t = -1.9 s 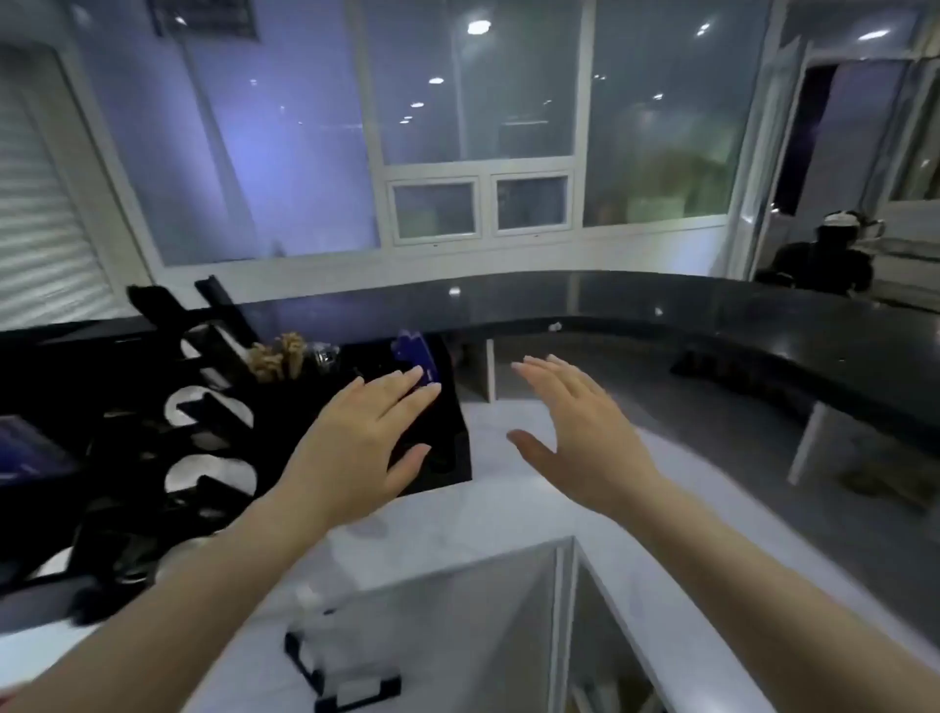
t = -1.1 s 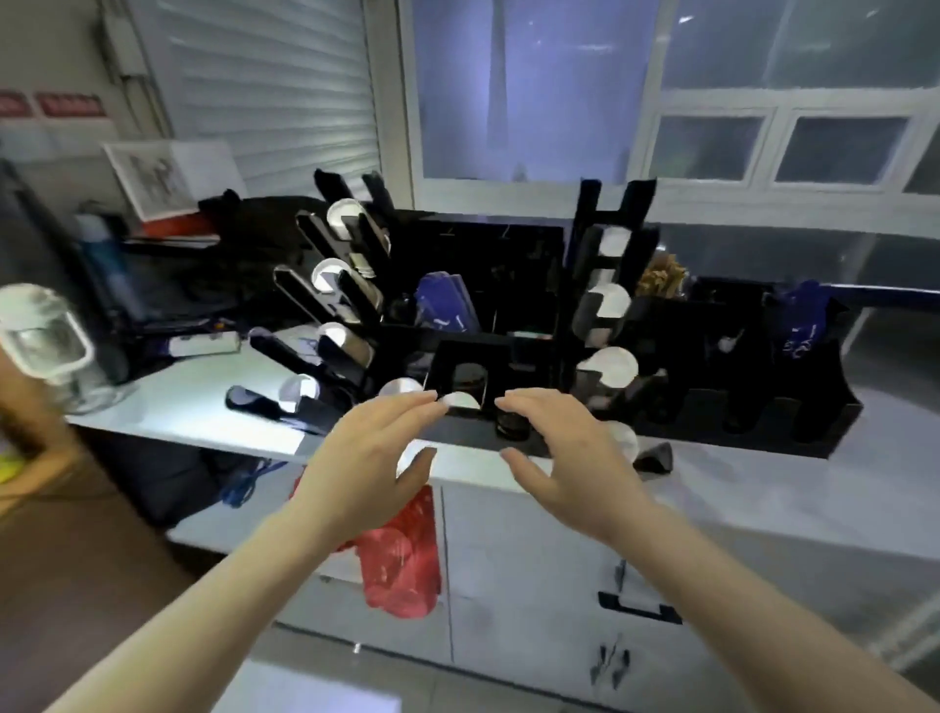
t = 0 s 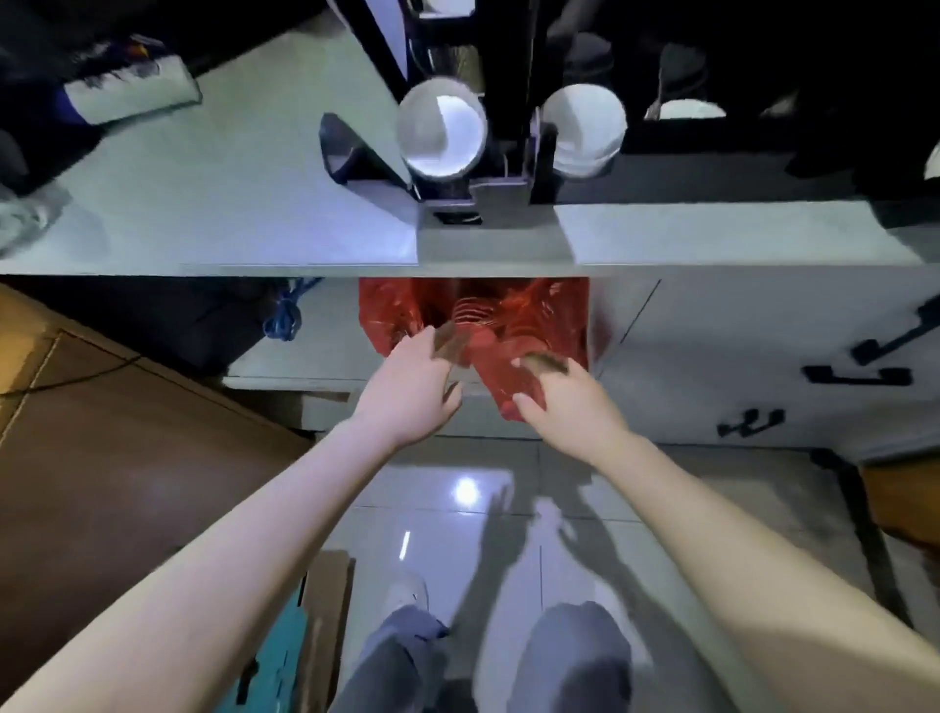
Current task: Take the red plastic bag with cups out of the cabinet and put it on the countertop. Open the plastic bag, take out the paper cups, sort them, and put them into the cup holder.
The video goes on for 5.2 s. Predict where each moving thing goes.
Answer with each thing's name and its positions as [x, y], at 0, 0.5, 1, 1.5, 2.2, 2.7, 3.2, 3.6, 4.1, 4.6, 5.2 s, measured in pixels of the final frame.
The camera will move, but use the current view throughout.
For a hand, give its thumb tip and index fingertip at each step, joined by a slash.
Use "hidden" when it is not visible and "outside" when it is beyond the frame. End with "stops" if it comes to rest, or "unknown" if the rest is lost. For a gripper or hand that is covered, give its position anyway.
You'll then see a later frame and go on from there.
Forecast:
red plastic bag of paper cups: [521, 331] [521, 331] [519, 349] [525, 354] [544, 507] [904, 698] hidden hidden hidden hidden hidden
red plastic bag of cup lids: [399, 309] [399, 309] [393, 309] [407, 317] [405, 450] [748, 537] hidden hidden hidden hidden hidden
left hand: [459, 379]/[462, 325] [436, 375]/[436, 334] [429, 318]/[431, 286] [421, 331]/[432, 325] [440, 421]/[446, 425] [916, 563]/[858, 533] unknown
right hand: [516, 391]/[515, 355] [495, 389]/[496, 367] [503, 335]/[509, 315] [522, 330]/[519, 305] [564, 458]/[554, 441] outside unknown

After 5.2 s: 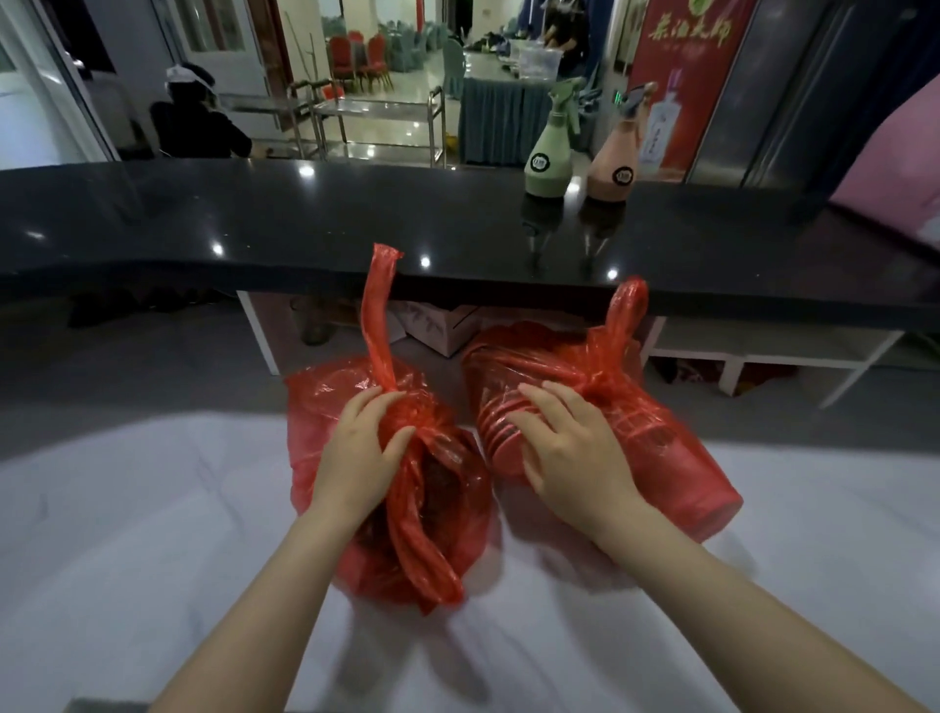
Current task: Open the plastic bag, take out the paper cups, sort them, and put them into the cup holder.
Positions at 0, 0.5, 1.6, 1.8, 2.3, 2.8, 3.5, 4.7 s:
red plastic bag of cup lids: [391, 478] [370, 505] [314, 507] [318, 509] [325, 516] [342, 518] [340, 514] [264, 511]
left hand: [411, 423]/[401, 390] [343, 453]/[345, 432] [145, 469]/[140, 462] [154, 495]/[136, 418] [274, 457]/[271, 468] [245, 524]/[252, 503] [297, 536]/[296, 442] [161, 544]/[194, 465]
right hand: [532, 445]/[519, 416] [427, 453]/[426, 450] [403, 425]/[370, 414] [429, 449]/[409, 460] [400, 480]/[412, 495] [431, 538]/[409, 441] [430, 530]/[404, 504] [347, 549]/[350, 447]

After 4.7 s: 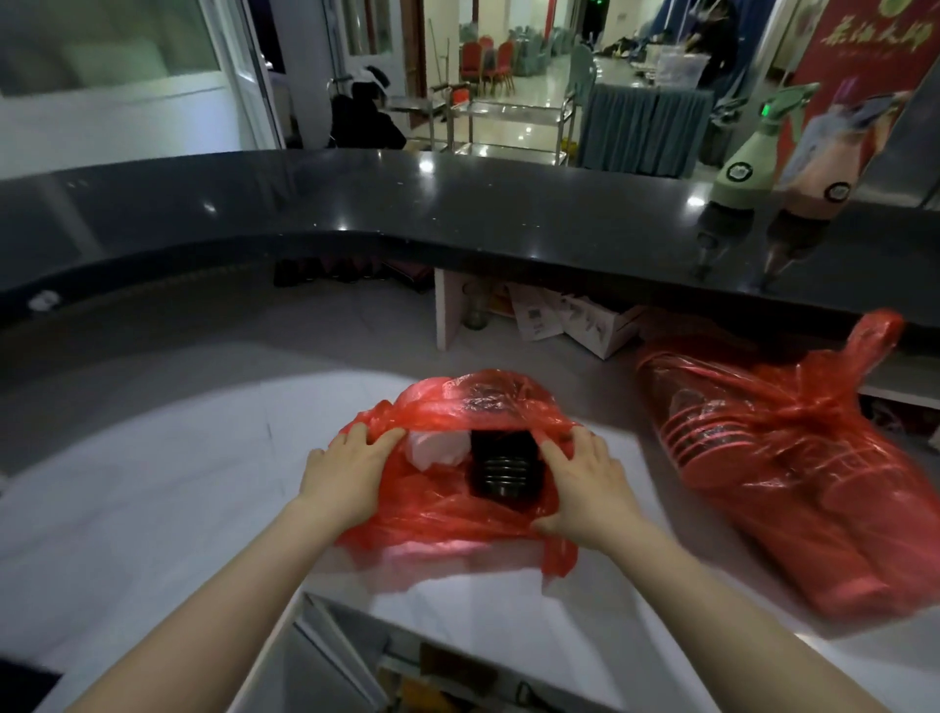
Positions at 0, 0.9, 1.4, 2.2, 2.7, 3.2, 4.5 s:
red plastic bag of paper cups: [801, 463] [801, 463] [801, 463] [801, 463] [801, 463] [801, 463] [702, 479]
red plastic bag of cup lids: [455, 470] [443, 451] [446, 454] [454, 477] [447, 471] [440, 482] [424, 465]
left hand: [371, 480]/[399, 418] [401, 462]/[404, 363] [401, 396]/[406, 360] [385, 388]/[392, 386] [401, 424]/[398, 368] [404, 520]/[385, 392] [806, 411]/[801, 383]
right hand: [527, 522]/[534, 428] [480, 464]/[476, 362] [491, 374]/[487, 370] [502, 389]/[509, 387] [483, 463]/[496, 370] [502, 538]/[509, 407] [849, 438]/[853, 429]

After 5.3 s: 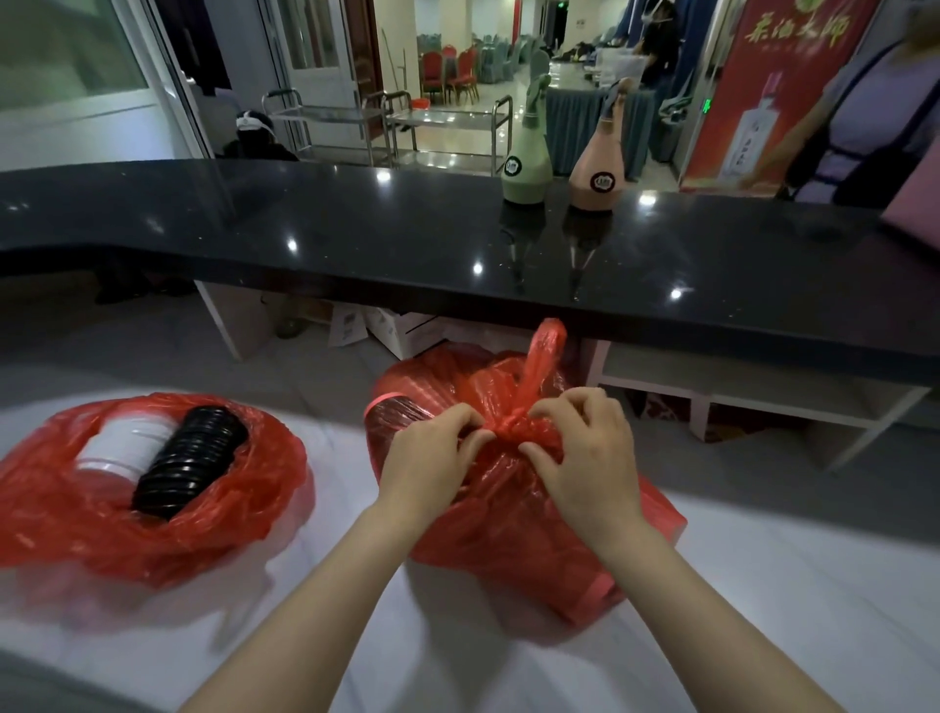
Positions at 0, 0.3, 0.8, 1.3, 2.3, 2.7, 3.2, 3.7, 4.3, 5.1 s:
red plastic bag of paper cups: [511, 478] [513, 485] [510, 485] [509, 479] [510, 501] [472, 529] [430, 564] [476, 541] [478, 525] [491, 519]
left hand: [491, 427]/[484, 428] [510, 470]/[499, 419] [487, 460]/[480, 427] [405, 403]/[402, 396] [397, 445]/[387, 447] [331, 444]/[293, 403] [224, 497]/[131, 398] [374, 488]/[420, 492] [341, 506]/[418, 392] [387, 497]/[436, 395]
right hand: [525, 448]/[532, 415] [524, 445]/[523, 437] [582, 396]/[595, 378] [588, 437]/[584, 435] [543, 533]/[565, 560] [590, 553]/[594, 567] [583, 646]/[568, 576] [538, 634]/[544, 614] [607, 662]/[633, 499] [625, 550]/[626, 441]

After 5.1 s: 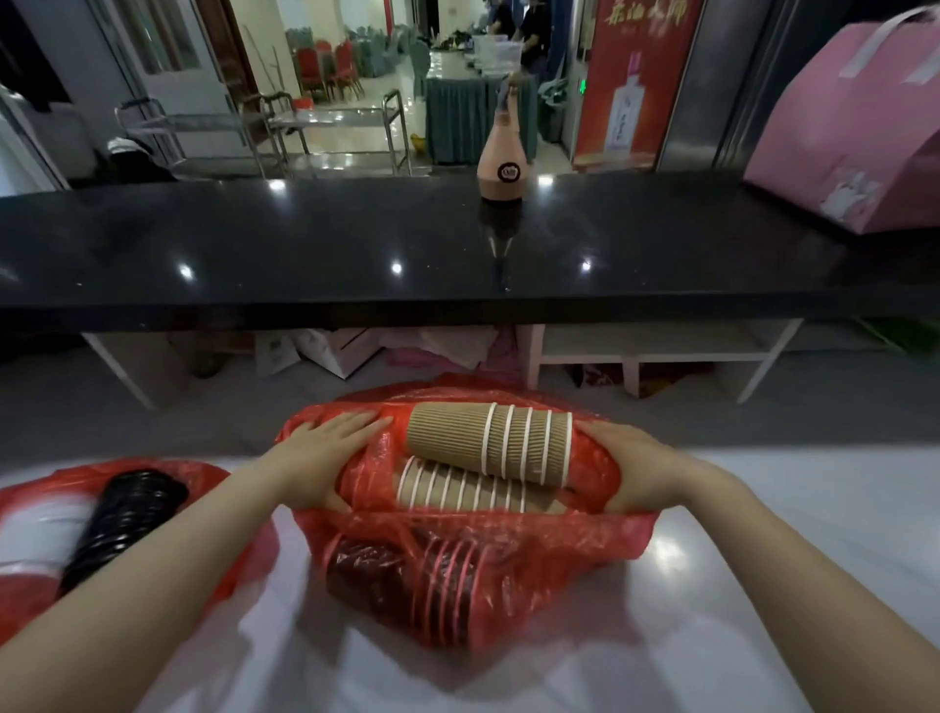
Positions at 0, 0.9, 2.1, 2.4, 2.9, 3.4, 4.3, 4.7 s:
red plastic bag of paper cups: [463, 515] [451, 533] [451, 577] [451, 577] [451, 577] [451, 577] hidden hidden
stack of brown ribbed paper cups: [489, 440] [475, 447] [231, 555] [220, 572] [162, 611] outside hidden hidden
stack of black paper cups: [408, 585] [408, 585] [447, 581] [430, 566] [452, 529] [175, 686] hidden hidden
left hand: [356, 520]/[386, 407] [337, 594]/[363, 513] [213, 618]/[231, 537] [204, 636]/[216, 552] [140, 702]/[159, 593] outside unknown
right hand: [590, 513]/[573, 413] [502, 504]/[519, 420] [431, 642]/[444, 630] [394, 629]/[413, 539] [452, 617]/[479, 508] outside unknown

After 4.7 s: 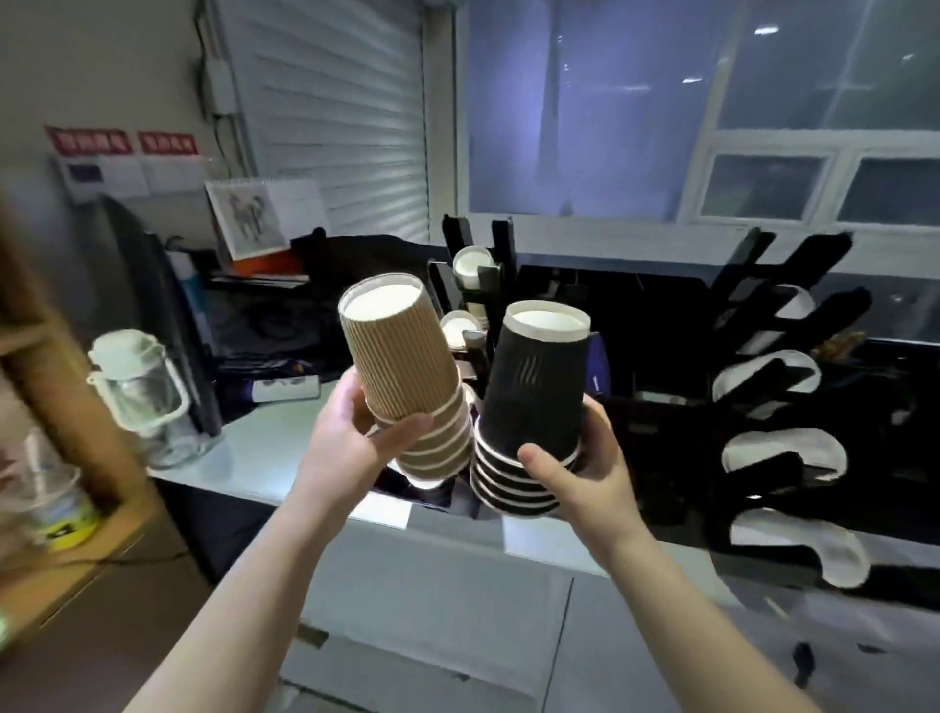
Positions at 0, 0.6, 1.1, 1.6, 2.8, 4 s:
stack of brown ribbed paper cups: [407, 378] [308, 379] [299, 369] [302, 348] [438, 368] [431, 385]
stack of black paper cups: [532, 409] [424, 422] [426, 454] [425, 468] stops
left hand: [433, 423]/[405, 365] [335, 409]/[315, 374] [315, 405]/[307, 366] [310, 387]/[317, 349] [441, 399]/[450, 346] [377, 413]/[387, 368]
right hand: [518, 457]/[544, 397] [388, 471]/[427, 393] [390, 473]/[424, 425] [409, 465]/[413, 420] [445, 357]/[444, 337] [447, 365]/[461, 364]

